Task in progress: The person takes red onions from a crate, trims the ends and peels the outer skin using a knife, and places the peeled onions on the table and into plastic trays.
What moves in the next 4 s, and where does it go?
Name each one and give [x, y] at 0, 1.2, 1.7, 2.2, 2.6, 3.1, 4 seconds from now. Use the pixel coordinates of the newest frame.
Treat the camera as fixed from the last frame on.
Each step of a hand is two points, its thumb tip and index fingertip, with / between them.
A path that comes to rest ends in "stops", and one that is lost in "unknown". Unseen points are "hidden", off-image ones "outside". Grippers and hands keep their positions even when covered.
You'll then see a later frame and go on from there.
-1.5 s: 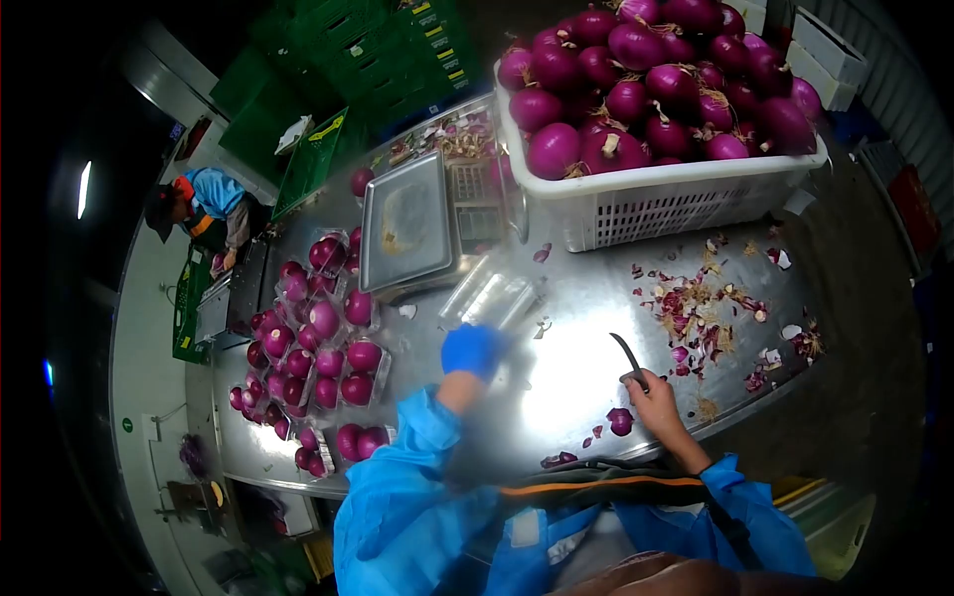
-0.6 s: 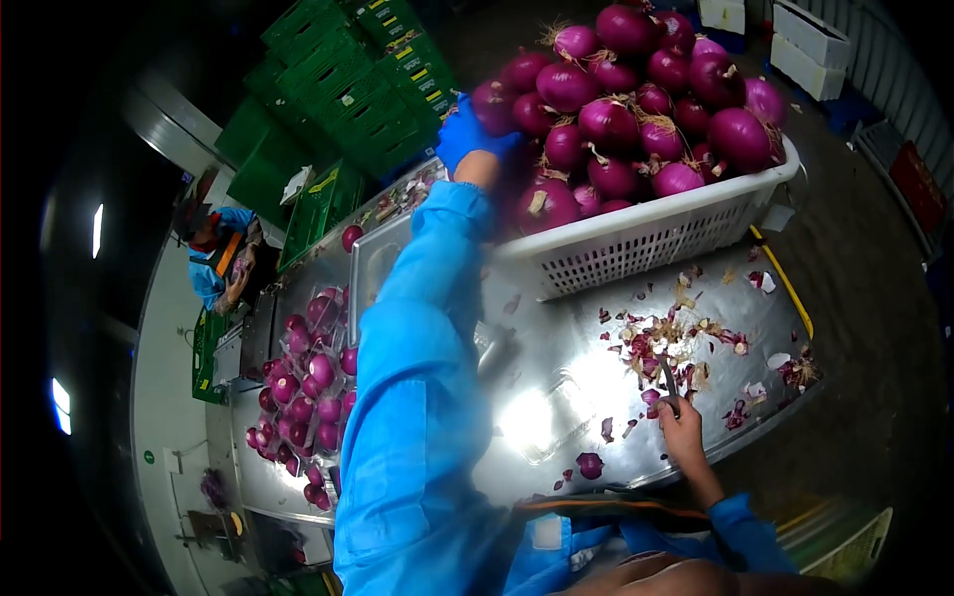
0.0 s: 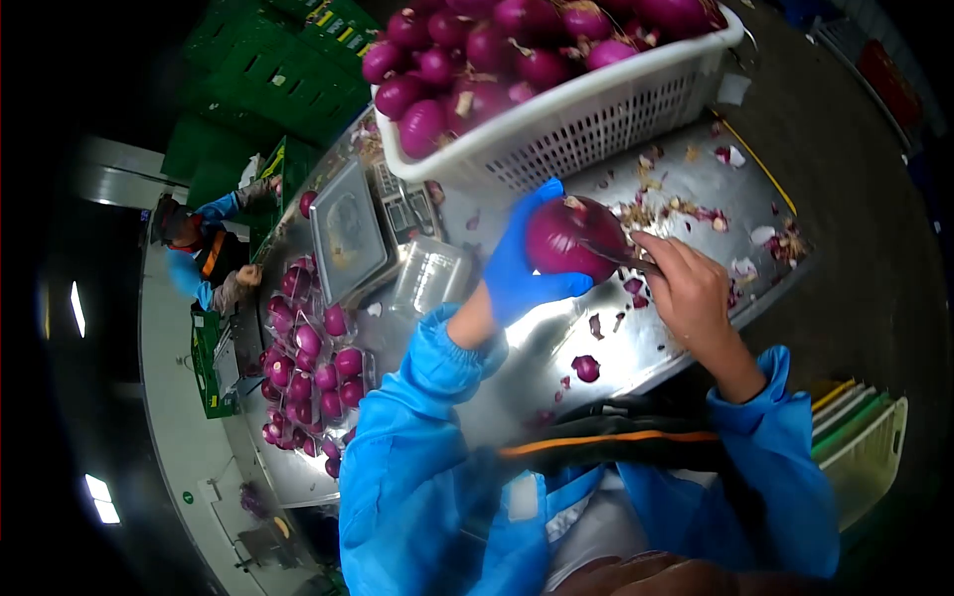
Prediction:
curved knife: [623, 259] [635, 296] [715, 254] [656, 277] [657, 289] [715, 253] [642, 290]
red onion: [574, 241] [626, 297] [640, 305] [623, 283] [621, 288] [624, 287] [624, 299]
left hand: [588, 285]/[553, 188] [638, 317]/[628, 254] [651, 339]/[627, 256] [627, 310]/[607, 243] [629, 327]/[602, 243] [630, 306]/[611, 250] [623, 306]/[625, 261]
right hand: [650, 270]/[641, 237] [648, 298]/[659, 287] [670, 285]/[672, 282] [671, 299]/[672, 278] [678, 306]/[679, 286] [673, 290]/[677, 261] [671, 295]/[672, 286]

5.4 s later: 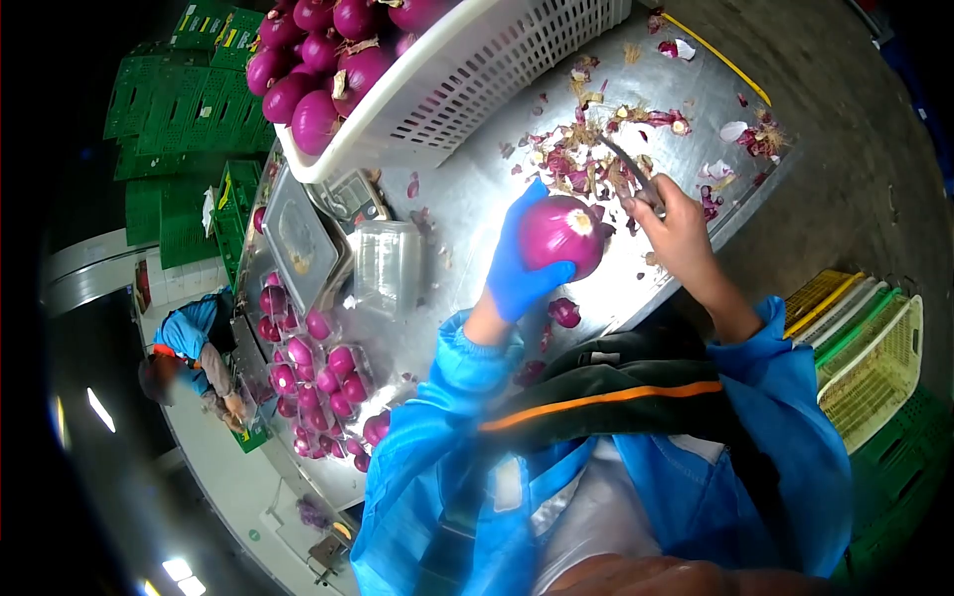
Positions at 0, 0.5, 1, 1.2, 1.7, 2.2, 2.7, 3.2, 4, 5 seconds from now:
curved knife: [637, 174] [673, 174] [572, 215] [554, 213] [560, 212] [584, 177] [552, 224] [613, 201] [640, 158] [606, 188]
red onion: [562, 238] [559, 240] [532, 277] [486, 284] [471, 286] stops
red onion: [286, 98] [286, 98] [286, 98] [286, 98] [287, 92] [316, 93] [544, 236] [557, 240] [585, 250] [587, 241]
left hand: [575, 264]/[541, 188] [566, 262]/[543, 194] [556, 302]/[520, 232] [505, 298]/[474, 252] [302, 91]/[254, 99] [318, 109]/[279, 74] [557, 282]/[519, 190] [580, 285]/[537, 191] [550, 246]/[547, 206] [591, 291]/[546, 182]
right hand: [626, 204]/[636, 187] [630, 206]/[634, 214] [567, 254]/[563, 246] [551, 248]/[551, 253] [561, 242]/[560, 245] [581, 212]/[579, 220] [596, 221]/[575, 194] [598, 232]/[594, 184] [605, 204]/[602, 197] [613, 205]/[589, 199]

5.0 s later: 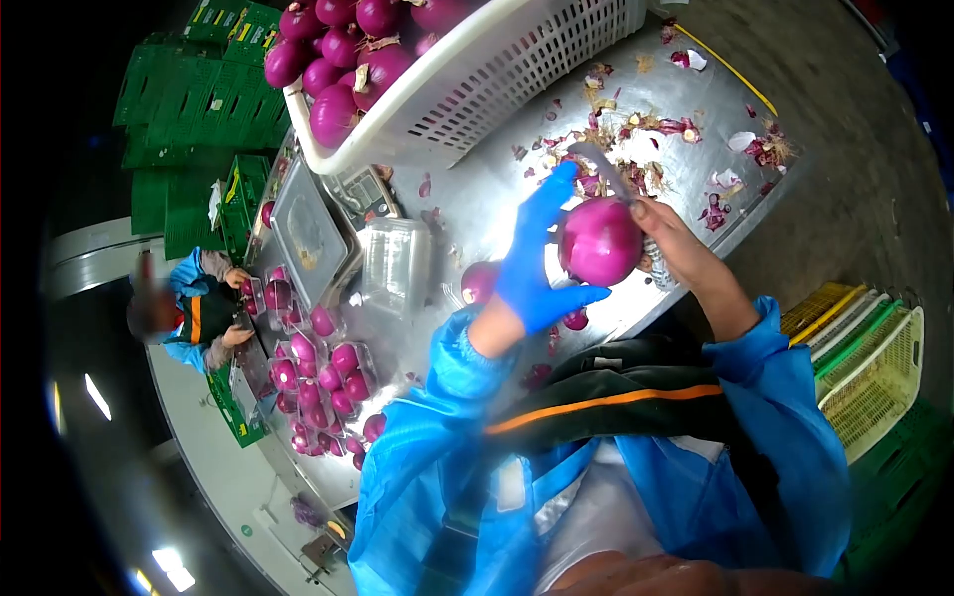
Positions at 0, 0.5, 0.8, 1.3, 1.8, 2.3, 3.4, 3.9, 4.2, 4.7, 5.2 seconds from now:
curved knife: [620, 191] [596, 235] [593, 240] [622, 211] [610, 220] [588, 251] [519, 250] [536, 237] [486, 229] [435, 296] [435, 281]
red onion: [481, 283] [481, 283] [481, 283] [481, 283] [481, 283] [481, 283] [470, 298] [484, 294] [441, 337] [265, 348] [274, 332]
red onion: [601, 241] [571, 243] [578, 262] [586, 241] [561, 228] [580, 268] [507, 270] [524, 263] [466, 290] [252, 326] [269, 321]
clear plastic tray: [483, 299] [483, 299] [483, 299] [483, 299] [483, 299] [483, 299] [483, 299] [490, 292] [434, 336] [252, 352] [268, 334]
left hand: [605, 289]/[565, 180] [570, 261]/[560, 205] [568, 273]/[571, 219] [604, 275]/[573, 194] [589, 251]/[532, 189] [557, 257]/[579, 254] [476, 300]/[453, 279] [465, 283]/[468, 269] [418, 325]/[425, 313] [265, 368]/[266, 365] [285, 338]/[285, 347]
right hand: [627, 207]/[603, 201] [631, 239]/[620, 213] [629, 229]/[614, 210] [614, 230]/[611, 195] [629, 232]/[643, 217] [594, 291]/[585, 229] [520, 262]/[530, 234] [540, 264]/[545, 255] [489, 268]/[495, 266] [440, 321]/[447, 320] [441, 306]/[445, 306]

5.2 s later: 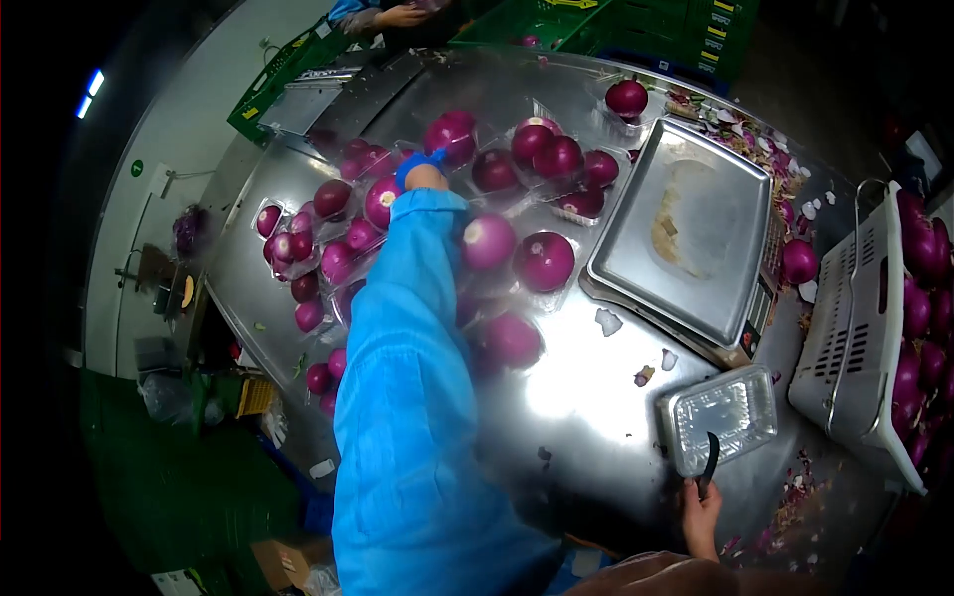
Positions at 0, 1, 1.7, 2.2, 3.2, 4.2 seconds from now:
curved knife: [710, 463] [735, 495] [779, 532] [793, 541] [832, 563] [820, 552]
red onion: [901, 375] [901, 375] [901, 375] [900, 375] [834, 559] [803, 554]
clear plastic tray: [720, 419] [723, 406] [723, 542] [711, 536] stops
left hand: [444, 166]/[424, 166] [693, 471]/[700, 441] [721, 547]/[734, 527] [882, 391]/[918, 342] [839, 573]/[845, 528] [795, 574]/[817, 519]
right hand: [685, 483]/[682, 481] [715, 506]/[710, 506] [760, 539]/[754, 537] [776, 549]/[769, 550] [823, 574]/[841, 566] [809, 570]/[804, 557]

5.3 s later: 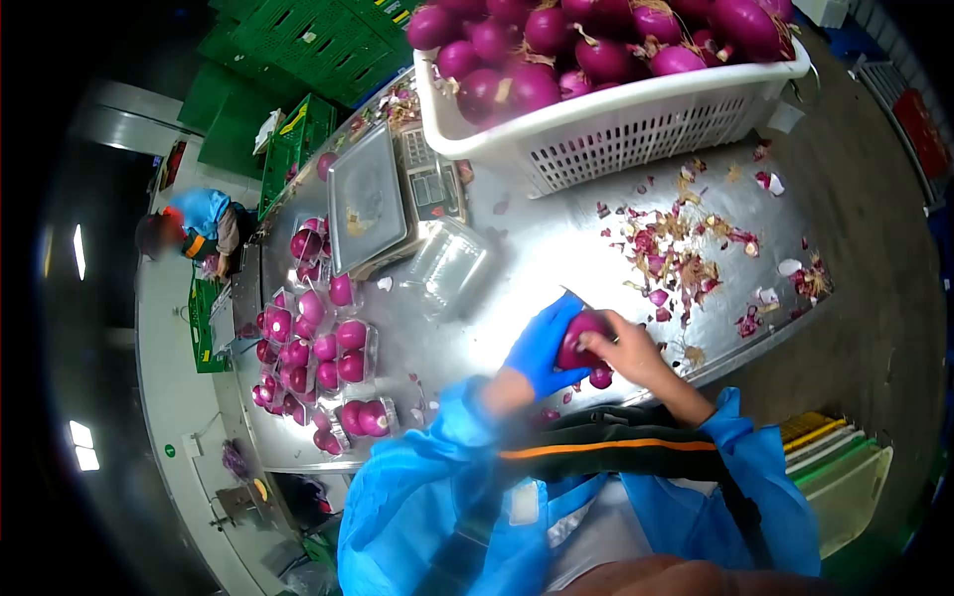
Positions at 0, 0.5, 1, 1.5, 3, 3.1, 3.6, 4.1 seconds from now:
curved knife: [584, 302] [611, 278] [654, 281] [628, 274] [678, 281] [668, 294] [647, 307] [659, 283]
red onion: [583, 341] [560, 339] stops
red onion: [528, 89] [528, 89] [506, 84] [599, 271] [603, 293] [615, 291] [614, 304] [620, 298]
left hand: [588, 368]/[585, 309] [510, 141]/[483, 95] [502, 62]/[507, 58] [580, 264]/[607, 228] [595, 292]/[602, 246] [601, 269]/[606, 245] [615, 321]/[613, 264] [627, 321]/[601, 248]
right hand: [582, 336]/[592, 316] [600, 300]/[599, 288] [640, 302]/[635, 302] [664, 292]/[659, 268] [673, 298]/[680, 266] [653, 308]/[668, 258] [665, 311]/[665, 286] [658, 310]/[649, 287]

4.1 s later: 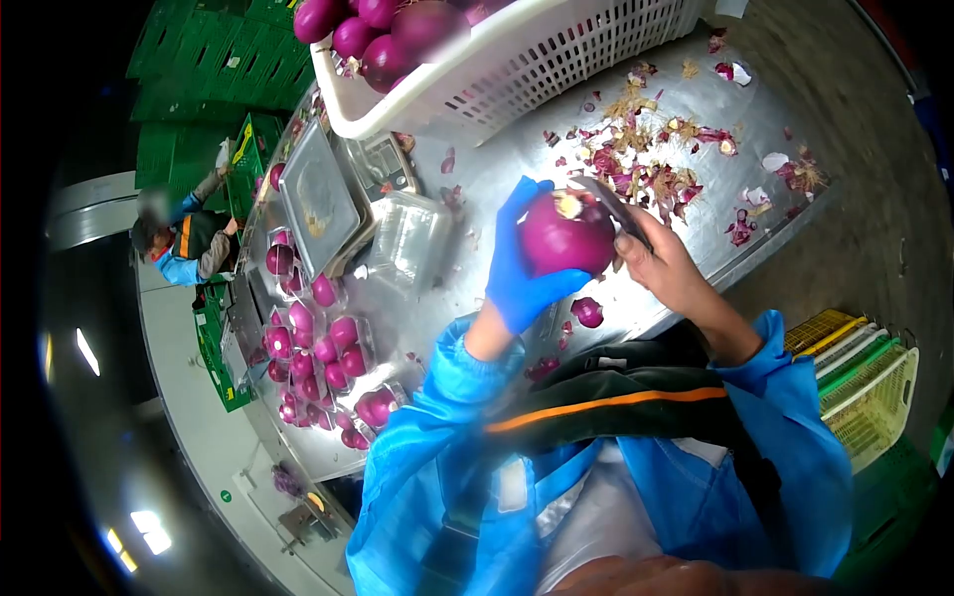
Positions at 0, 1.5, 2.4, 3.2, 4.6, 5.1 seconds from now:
curved knife: [614, 207] [552, 223] [556, 200] [515, 206] [544, 247] [542, 249]
red onion: [536, 285] [536, 285] [536, 285] [536, 285] [536, 285] [527, 329]
red onion: [566, 235] [327, 212] [327, 222] [452, 256] [534, 282] [534, 282]
left hand: [576, 262]/[534, 184] [350, 205]/[302, 203] [305, 214]/[277, 223] [480, 280]/[425, 222] [495, 341]/[487, 326] [546, 342]/[510, 311]
right hand: [617, 240]/[606, 213] [553, 256]/[547, 252] [552, 227]/[557, 233] [514, 244]/[509, 224] [554, 264]/[555, 240] [554, 266]/[556, 251]

